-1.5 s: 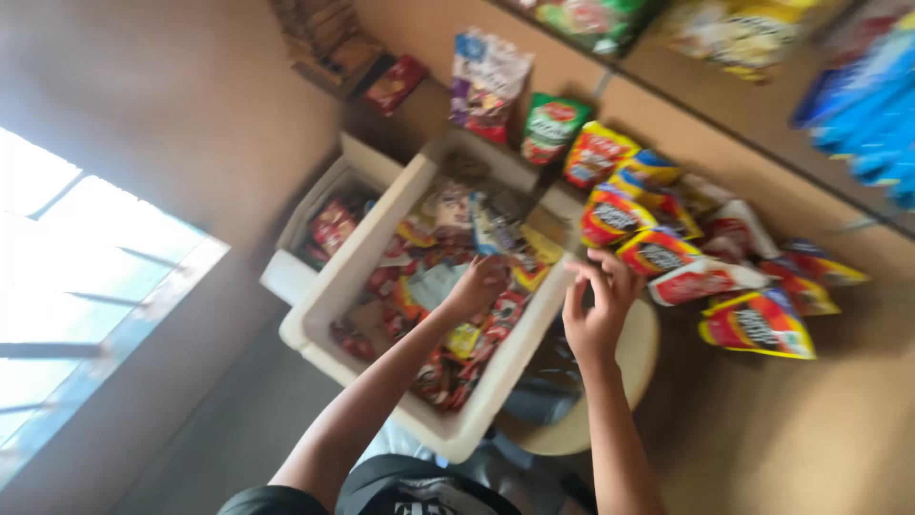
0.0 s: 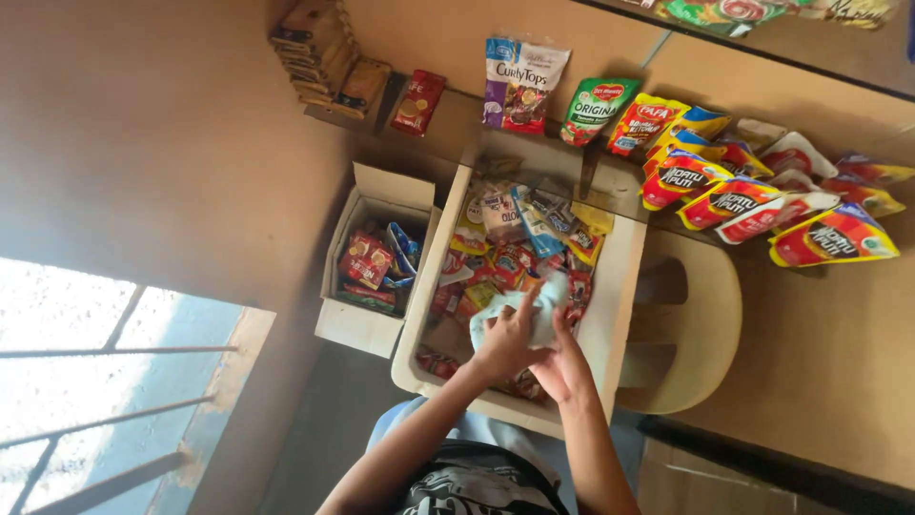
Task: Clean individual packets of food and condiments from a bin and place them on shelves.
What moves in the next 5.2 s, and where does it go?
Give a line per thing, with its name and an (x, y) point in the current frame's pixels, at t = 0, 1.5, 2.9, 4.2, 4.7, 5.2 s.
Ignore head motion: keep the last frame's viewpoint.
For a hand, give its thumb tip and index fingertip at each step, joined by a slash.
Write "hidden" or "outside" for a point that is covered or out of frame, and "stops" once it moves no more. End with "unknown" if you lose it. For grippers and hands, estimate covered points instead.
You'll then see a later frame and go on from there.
light blue cloth: (526, 310) (575, 304) (562, 308) (575, 296) (578, 302) (614, 282)
left hand: (549, 356)/(536, 281) (552, 313)/(551, 293) (518, 267)/(534, 250) (577, 277)/(577, 261) (593, 308)/(603, 264) (506, 271)/(503, 255)
right hand: (556, 314)/(537, 305) (606, 317)/(614, 284) (586, 312)/(581, 303) (605, 290)/(618, 273) (588, 323)/(586, 263) (626, 270)/(604, 268)

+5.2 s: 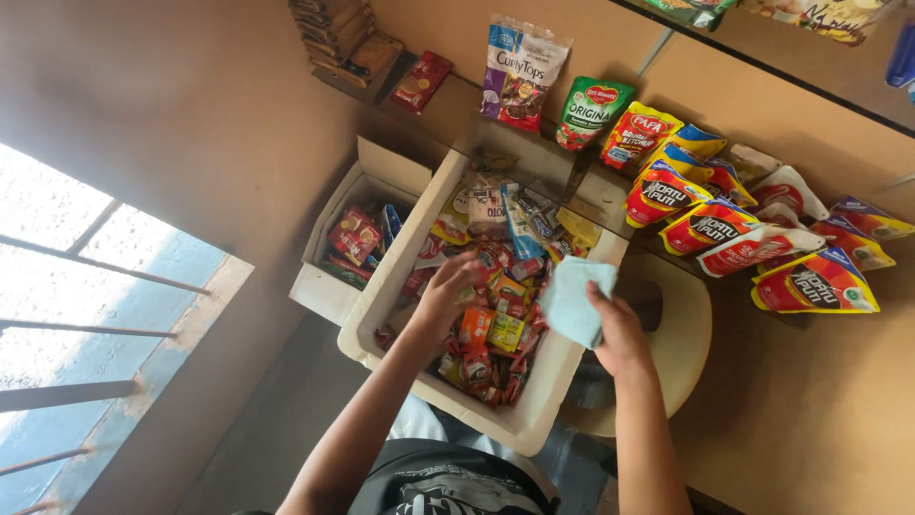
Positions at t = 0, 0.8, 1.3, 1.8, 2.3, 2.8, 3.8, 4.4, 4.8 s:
light blue cloth: (576, 299) (517, 328) (534, 336) (570, 315) (547, 285) (464, 258) (533, 273) (532, 208) (460, 289)
yellow Magic Sarap sachet strip: hidden (464, 279) (464, 279) (464, 279) (464, 279) (473, 285) (499, 301) (499, 286) (487, 249)
left hand: (470, 267)/(474, 254) (464, 289)/(519, 297) (491, 299)/(533, 305) (447, 278)/(445, 260) (444, 306)/(451, 302) (445, 301)/(451, 301) (478, 272)/(485, 272) (486, 285)/(506, 264) (462, 244)/(497, 253)
right hand: (592, 289)/(574, 285) (528, 292)/(525, 255) (519, 331)/(536, 302) (600, 310)/(583, 293) (545, 297)/(551, 282) (460, 285)/(485, 242) (518, 279)/(522, 270) (556, 234)/(550, 197) (448, 311)/(481, 267)

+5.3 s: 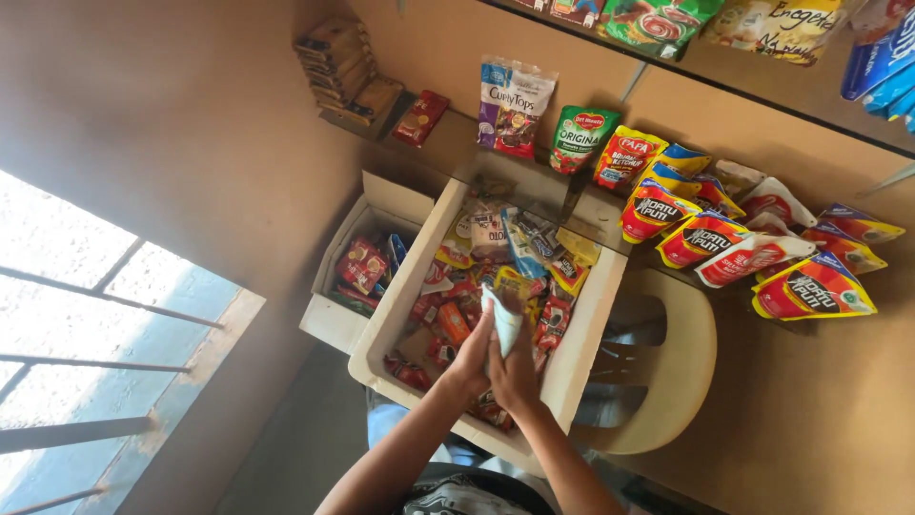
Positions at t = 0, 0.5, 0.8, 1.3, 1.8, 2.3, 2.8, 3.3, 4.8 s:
light blue cloth: (503, 319) (511, 341) (497, 380) (502, 319) (480, 344) (547, 336) (557, 305) (494, 301) (512, 365)
yellow Magic Sarap sachet strip: (512, 290) (502, 301) (496, 307) (485, 297) (472, 283) (494, 304) (483, 307) hidden (473, 304)
left hand: (485, 308)/(520, 315) (493, 319)/(518, 323) (482, 301)/(514, 311) (501, 327)/(525, 328) (457, 279)/(495, 290) (480, 293)/(480, 266) (474, 290)/(486, 275) (472, 308)/(505, 310) (439, 284)/(481, 277)
right hand: (499, 328)/(512, 293) (506, 349)/(513, 325) (500, 384)/(496, 353) (499, 328)/(515, 290) (474, 366)/(473, 324) (579, 322)/(559, 315) (555, 318)/(544, 318) (484, 314)/(505, 282) (521, 337)/(547, 304)

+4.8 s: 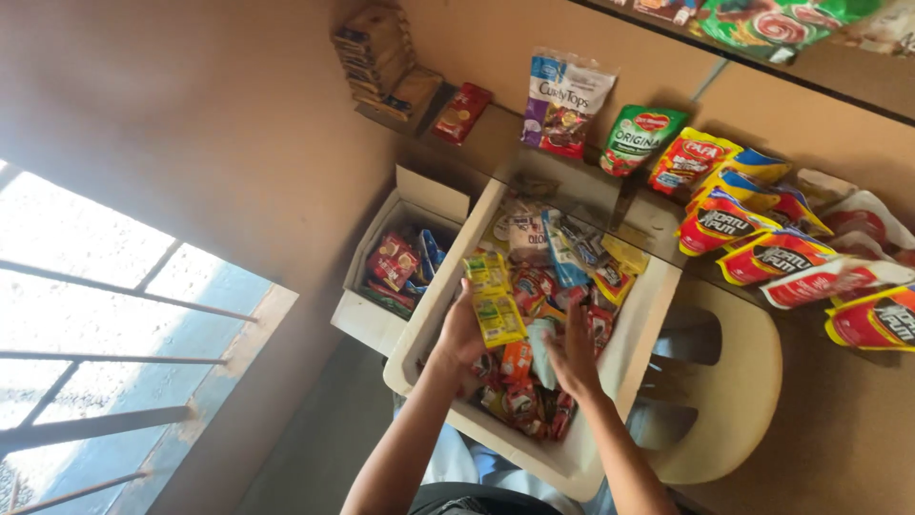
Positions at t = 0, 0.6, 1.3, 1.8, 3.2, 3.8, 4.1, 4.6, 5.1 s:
yellow Magic Sarap sachet strip: (493, 299) (544, 308) (807, 158) (806, 59) outside outside outside (900, 39) outside
left hand: (460, 278)/(503, 272) (512, 297)/(541, 297) (808, 148)/outside (725, 191)/(794, 147) (908, 77)/outside (873, 86)/outside (871, 92)/(910, 44) (853, 110)/(873, 41) (737, 237)/(777, 193)
right hand: (543, 334)/(571, 300) (562, 308)/(573, 294) (841, 176)/(904, 129) (831, 82)/(889, 50) outside (829, 175)/(857, 133) (839, 180)/(868, 122) (873, 193)/(893, 149) (829, 232)/(843, 192)

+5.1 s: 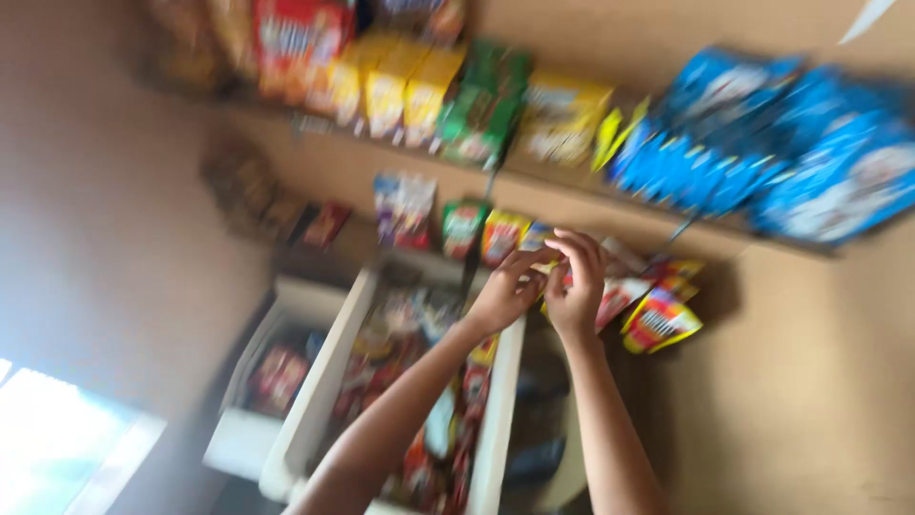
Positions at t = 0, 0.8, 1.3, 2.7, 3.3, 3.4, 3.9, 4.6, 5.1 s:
light blue cloth: (439, 422) (469, 407) (435, 398) (437, 385) (433, 388) (461, 369) (464, 390) (451, 388) (459, 347)
red coffee sachet strip: hidden hidden hidden hidden hidden (441, 399) (443, 382) (422, 375) (442, 401)
left hand: (536, 281)/(546, 249) (428, 452)/(429, 444) (407, 452)/(394, 422) (444, 407)/(449, 382) (422, 392)/(432, 376) (427, 398)/(436, 376) (438, 393)/(435, 365) (444, 397)/(413, 359) (442, 436)/(444, 379)
right hand: (565, 262)/(553, 237) (459, 420)/(477, 408) (432, 413)/(429, 388) (422, 398)/(439, 361) (426, 403)/(437, 369) (463, 375)/(457, 364) (456, 387)/(448, 382) (455, 390)/(453, 386) (460, 339)/(455, 337)

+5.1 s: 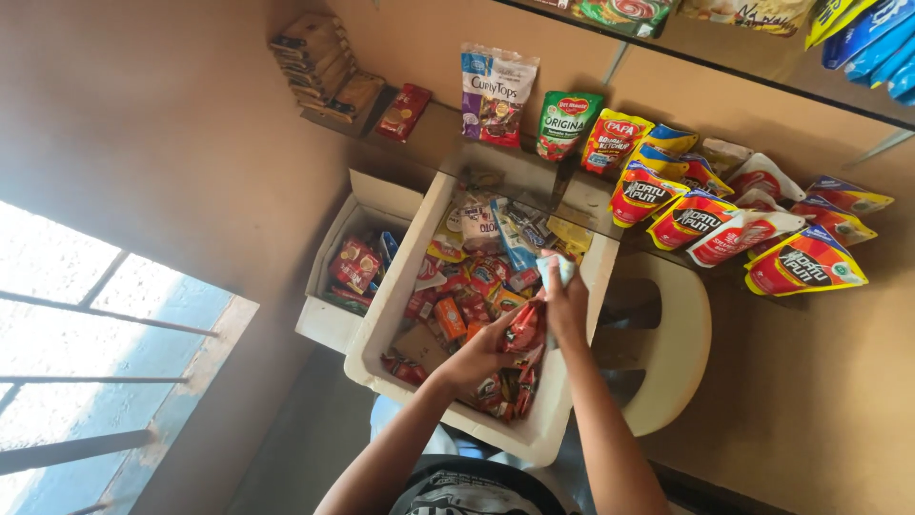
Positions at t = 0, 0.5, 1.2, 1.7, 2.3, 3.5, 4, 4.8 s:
light blue cloth: (553, 272) (497, 314) (521, 285) (511, 296) (537, 339) (545, 285) (533, 308) (527, 326)
red coffee sachet strip: (525, 328) (496, 284) (490, 315) (482, 290) (491, 291) (517, 334) (505, 341) (502, 337)
left hand: (521, 364)/(529, 304) (485, 289)/(511, 285) (485, 287)/(504, 291) (485, 285)/(488, 283) (471, 276)/(482, 269) (498, 308)/(520, 293) (497, 302)/(520, 307) (493, 299)/(508, 306)
right hand: (553, 260)/(544, 255) (488, 325)/(499, 286) (526, 291)/(549, 259) (506, 311)/(509, 285) (546, 328)/(537, 320) (555, 276)/(543, 270) (525, 313)/(528, 295) (518, 340)/(520, 317)

